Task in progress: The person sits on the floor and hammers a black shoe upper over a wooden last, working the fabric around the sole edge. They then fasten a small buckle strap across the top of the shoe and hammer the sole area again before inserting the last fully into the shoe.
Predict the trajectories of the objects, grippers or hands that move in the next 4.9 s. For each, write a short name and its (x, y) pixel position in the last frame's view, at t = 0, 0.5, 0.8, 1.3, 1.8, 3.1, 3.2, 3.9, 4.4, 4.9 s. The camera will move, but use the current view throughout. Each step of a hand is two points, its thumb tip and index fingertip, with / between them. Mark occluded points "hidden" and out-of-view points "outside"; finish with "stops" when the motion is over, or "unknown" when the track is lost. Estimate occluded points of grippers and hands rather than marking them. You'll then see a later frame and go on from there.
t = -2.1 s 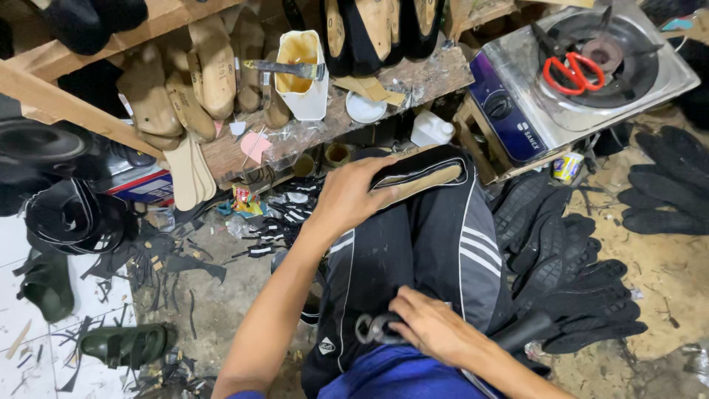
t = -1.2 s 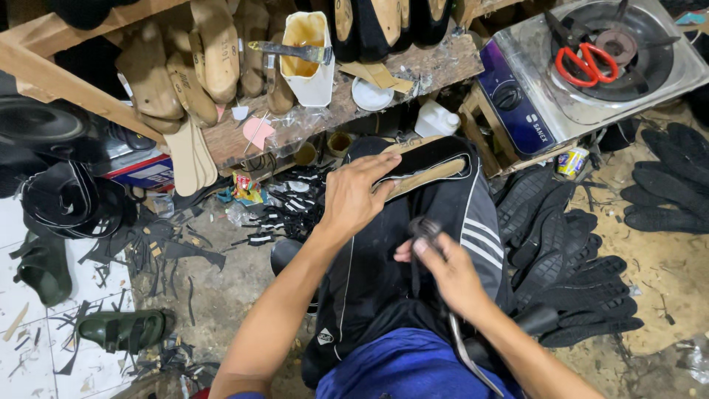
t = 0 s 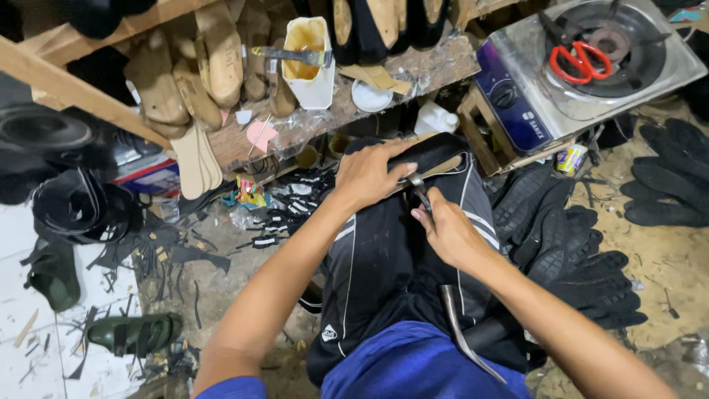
black shoe upper on wooden last: (423, 157) (429, 152) (435, 152) (432, 152) (412, 171) (408, 166) (410, 167) (416, 164) (413, 163) (420, 158)
metal pincers with dark handles: (424, 199) (445, 188) (450, 192) (446, 182) (420, 212) (392, 217) (395, 220) (406, 215) (409, 213) (406, 325)
left hand: (411, 169)/(410, 142) (417, 174)/(419, 138) (430, 162)/(428, 129) (425, 176)/(431, 127) (382, 217)/(384, 173) (376, 194)/(379, 164) (376, 198)/(380, 166) (386, 194)/(384, 161) (394, 190)/(391, 157) (410, 179)/(398, 146)
right hand: (417, 213)/(429, 207) (447, 205)/(457, 194) (465, 214)/(464, 197) (438, 190)/(448, 188) (409, 237)/(402, 231) (408, 237)/(404, 226) (417, 241)/(412, 229) (416, 242)/(417, 226) (410, 228)/(420, 223) (420, 321)/(411, 293)

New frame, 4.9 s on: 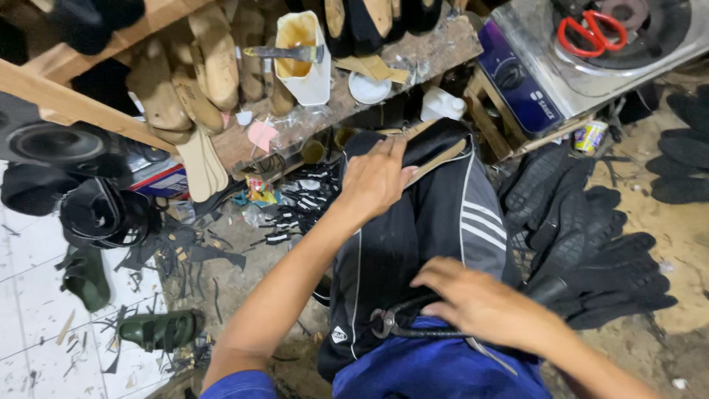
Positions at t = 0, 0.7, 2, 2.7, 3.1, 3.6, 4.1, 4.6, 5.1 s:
black shoe upper on wooden last: (423, 147) (429, 165) (429, 164) (423, 166) (437, 159) (435, 171) (434, 201) (389, 181) (401, 175)
curved metal hammer with black handle: (494, 350) (582, 242) (485, 201) (499, 164) (450, 242) (492, 330) (489, 339) stops
left hand: (413, 170)/(400, 137) (403, 205)/(391, 165) (402, 204)/(392, 170) (401, 202)/(391, 169) (404, 206)/(394, 168) (386, 208)/(390, 171) (383, 199)/(356, 163) (346, 181)/(417, 178) (357, 180)/(423, 169)
right hand: (428, 314)/(419, 286) (560, 272)/(565, 247) (472, 217)/(473, 212) (490, 191)/(499, 183) (437, 244)/(447, 227) (509, 298)/(512, 295) (485, 208)/(478, 197) (464, 239)/(450, 235) (477, 243)/(463, 237)

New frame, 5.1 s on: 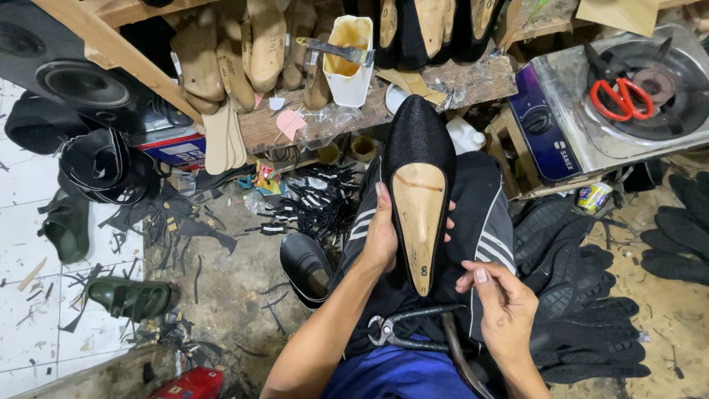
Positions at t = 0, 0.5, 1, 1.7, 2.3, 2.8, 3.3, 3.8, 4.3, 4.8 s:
black shoe upper on wooden last: (419, 191) (441, 238) (440, 238) (422, 231) (397, 166) (412, 210) (442, 230) stops
metal pincers with dark handles: (408, 329) (408, 329) (408, 329) (408, 329) (405, 332) (453, 298) (496, 271) (490, 258) (487, 251) (472, 109)
left hand: (376, 186)/(440, 190) (399, 221)/(455, 244) (394, 218)/(456, 232) (388, 239)/(387, 207) (415, 189)/(377, 98) (422, 196)/(397, 122) (452, 252)/(447, 183) (452, 255)/(452, 185) (455, 227)/(459, 166) (453, 222)/(449, 166)
right hand: (479, 273)/(466, 264) (470, 229)/(534, 131) (506, 219)/(552, 154) (431, 259)/(455, 224) (405, 318)/(408, 296) (436, 307)/(422, 292) (483, 304)/(479, 285) (474, 277)/(481, 251) (482, 275)/(499, 262) (469, 126)/(477, 116)

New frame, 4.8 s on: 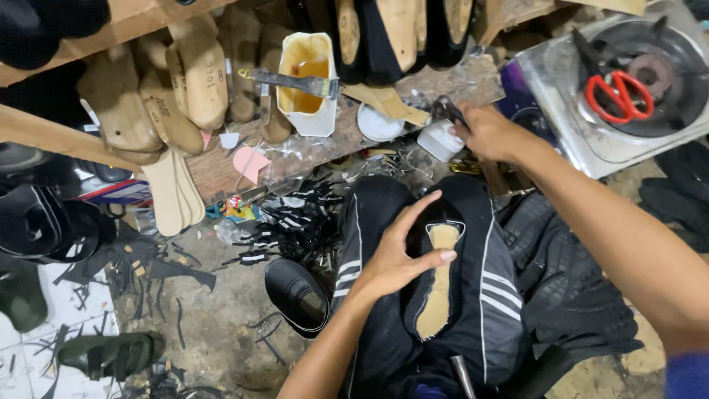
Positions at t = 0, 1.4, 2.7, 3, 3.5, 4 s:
black shoe upper on wooden last: (435, 272) (441, 302) (423, 276) (423, 274) (422, 276) (439, 287)
metal pincers with dark handles: (455, 117) (531, 346) (476, 294) (546, 334) (478, 273) (513, 307)
left hand: (452, 259)/(439, 192) (446, 228)/(460, 254) (427, 189)/(441, 220) (428, 187)/(438, 218) (427, 188)/(438, 218) (456, 200)/(465, 232)
right hand: (451, 129)/(458, 115) (507, 359)/(502, 338) (462, 296)/(479, 290) (509, 303)/(498, 280) (458, 265)/(461, 256) (499, 318)/(483, 310)

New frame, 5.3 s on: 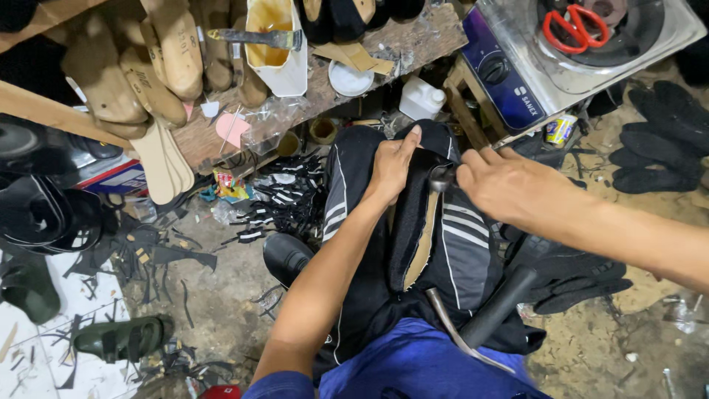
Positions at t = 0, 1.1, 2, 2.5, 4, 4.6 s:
black shoe upper on wooden last: (415, 224) (422, 227) (419, 230) (421, 232) (410, 202) (399, 149)
left hand: (417, 130)/(423, 158) (422, 134)/(423, 161) (419, 138)/(420, 165) (420, 140)/(422, 167) (401, 110)/(417, 138) (378, 54)/(402, 108)
right hand: (475, 193)/(472, 177) (494, 196)/(484, 183) (496, 199)/(482, 183) (484, 210)/(477, 194) (453, 211)/(470, 198) (453, 205)/(472, 192)

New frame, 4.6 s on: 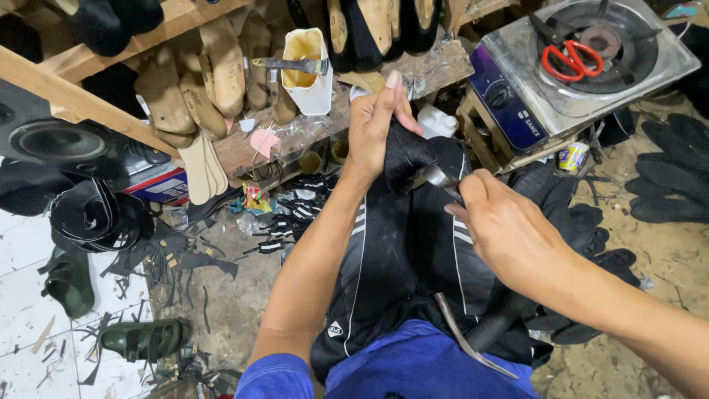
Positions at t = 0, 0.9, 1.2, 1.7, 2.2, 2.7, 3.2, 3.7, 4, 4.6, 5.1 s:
black shoe upper on wooden last: (408, 161) (392, 166) (393, 165) (383, 173) (378, 183) (381, 188) (363, 183) (357, 189) (376, 195) stops
metal pincers with dark handles: (451, 188) (433, 195) (421, 196) (415, 201) (404, 208) (402, 219) (427, 188) (413, 178) (398, 227) (388, 226) (397, 228)
left hand: (391, 79)/(412, 125) (368, 94)/(382, 136) (363, 97)/(380, 137) (346, 109)/(361, 146) (336, 122)/(351, 159) (340, 128)/(354, 166) (315, 133)/(337, 162) (309, 141)/(333, 169) (322, 142)/(346, 176) (324, 140)/(340, 175) (322, 144)/(338, 178)
right hand: (454, 210)/(472, 198) (432, 220)/(453, 207) (420, 221)/(441, 213) (413, 225)/(432, 212) (403, 229)/(416, 214) (399, 244)/(422, 233) (392, 207)/(414, 195) (397, 201)/(403, 193) (418, 249)/(409, 235) (391, 247)/(407, 235) (391, 247)/(401, 233)

